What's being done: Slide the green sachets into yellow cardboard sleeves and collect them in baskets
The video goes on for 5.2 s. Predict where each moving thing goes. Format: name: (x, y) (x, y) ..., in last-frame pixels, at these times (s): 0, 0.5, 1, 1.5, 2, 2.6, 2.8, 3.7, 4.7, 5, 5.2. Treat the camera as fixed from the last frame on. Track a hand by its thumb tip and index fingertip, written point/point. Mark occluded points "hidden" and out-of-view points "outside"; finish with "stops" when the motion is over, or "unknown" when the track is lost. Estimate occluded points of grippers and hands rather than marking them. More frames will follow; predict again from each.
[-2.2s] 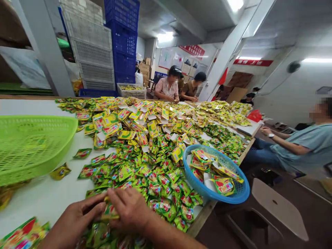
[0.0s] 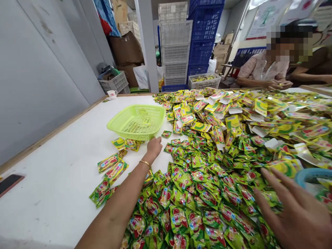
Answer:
yellow cardboard sleeve: (218, 136) (218, 136) (216, 135) (214, 174) (211, 176) (189, 178) (188, 181) (187, 182) (267, 185) outside outside
small yellow sachet: (160, 143) (164, 145) (168, 146) (166, 156) (177, 167) (175, 164) (179, 167) hidden hidden hidden hidden
left hand: (160, 144)/(163, 144) (171, 147)/(171, 143) (167, 147)/(166, 141) (165, 158)/(166, 156) (180, 169)/(178, 165) (178, 163)/(177, 159) (180, 167)/(181, 160) (184, 179)/(187, 167) (177, 165)/(178, 166) (180, 157)/(182, 151) (181, 156)/(182, 154)
right hand: (258, 194)/(266, 169) (222, 150)/(223, 141) (213, 140)/(219, 137) (214, 178)/(216, 163) (224, 177)/(202, 163) (184, 182)/(190, 168) (184, 183)/(187, 165) (184, 187)/(188, 167) (235, 187)/(248, 167) unknown

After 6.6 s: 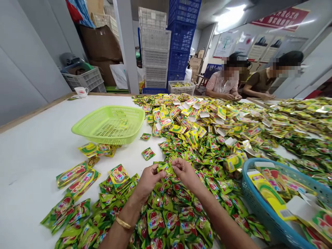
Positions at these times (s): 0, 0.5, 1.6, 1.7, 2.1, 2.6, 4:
small green sachets: (165, 168) (158, 167) (147, 164) (146, 164) (153, 166) (144, 164) (158, 167)
yellow cardboard sleeve: hidden hidden hidden hidden (190, 138) (187, 140) (166, 183)
left hand: (169, 172)/(165, 173) (165, 170)/(162, 171) (152, 162)/(151, 164) (153, 160)/(151, 162) (155, 161)/(153, 163) (152, 159)/(148, 162) (157, 162)/(154, 164)
right hand: (172, 165)/(172, 165) (163, 159)/(162, 162) (161, 146)/(164, 146) (163, 144)/(164, 145) (159, 158)/(161, 158) (184, 137)/(191, 131) (165, 187)/(165, 169)

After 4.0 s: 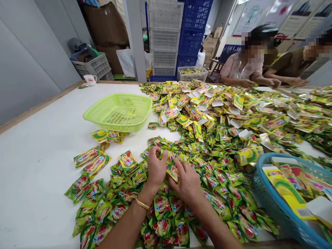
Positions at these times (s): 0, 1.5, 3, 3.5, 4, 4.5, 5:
yellow cardboard sleeve: (173, 172) (171, 175) (264, 160) hidden hidden hidden hidden
yellow cardboard sleeve: (198, 131) (198, 131) (198, 131) (198, 131) (209, 143) (206, 178) (202, 185)
yellow cardboard sleeve: (184, 121) (184, 121) (184, 121) (184, 121) (184, 121) (185, 126) (172, 126)
left hand: (164, 150)/(161, 153) (170, 165)/(173, 170) (168, 157)/(169, 153) (161, 156)/(165, 156) (168, 147)/(172, 147) (183, 138)/(186, 136) (180, 140)/(179, 137)
right hand: (171, 175)/(172, 158) (168, 178)/(171, 160) (261, 170)/(276, 153) (201, 135)/(206, 127) (207, 141)/(211, 135) (209, 179)/(211, 163) (216, 191)/(196, 174)

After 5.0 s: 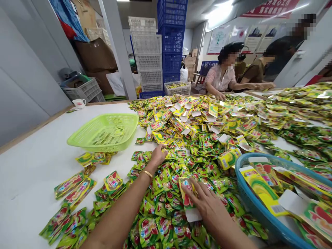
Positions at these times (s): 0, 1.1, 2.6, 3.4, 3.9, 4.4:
yellow cardboard sleeve: (189, 196) (168, 185) (166, 189) (166, 192) (164, 191) (167, 189)
small yellow-green sachet: (164, 150) (157, 168) hidden hidden hidden hidden
left hand: (166, 152)/(166, 149) (160, 164)/(157, 161) (162, 179)/(166, 178) (166, 186)/(168, 180) (162, 185)/(165, 179) (161, 189)/(162, 193)
right hand: (203, 201)/(182, 186) (165, 190)/(166, 171) (162, 196)/(167, 174) (162, 196)/(167, 174) (161, 197)/(164, 176) (162, 194)/(169, 171)

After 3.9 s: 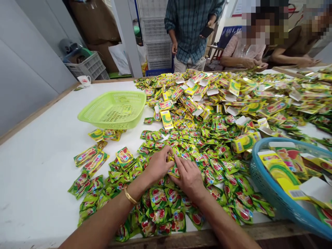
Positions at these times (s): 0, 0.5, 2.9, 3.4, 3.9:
yellow cardboard sleeve: (167, 120) (167, 120) (167, 114) (196, 159) (197, 158)
small yellow sachet: hidden hidden hidden (173, 146) (182, 127)
left hand: (172, 163)/(175, 157) (171, 166)/(172, 169) (162, 125)/(164, 131) (178, 137)/(174, 144) (186, 129)/(183, 130)
right hand: (171, 172)/(175, 154) (173, 171)/(180, 150) unknown

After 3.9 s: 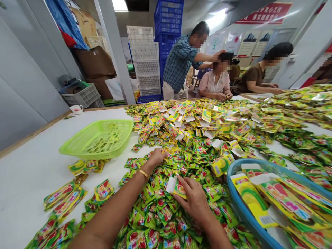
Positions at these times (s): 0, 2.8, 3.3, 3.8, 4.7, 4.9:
yellow cardboard sleeve: (177, 187) hidden hidden (169, 194) (168, 198) (174, 195)

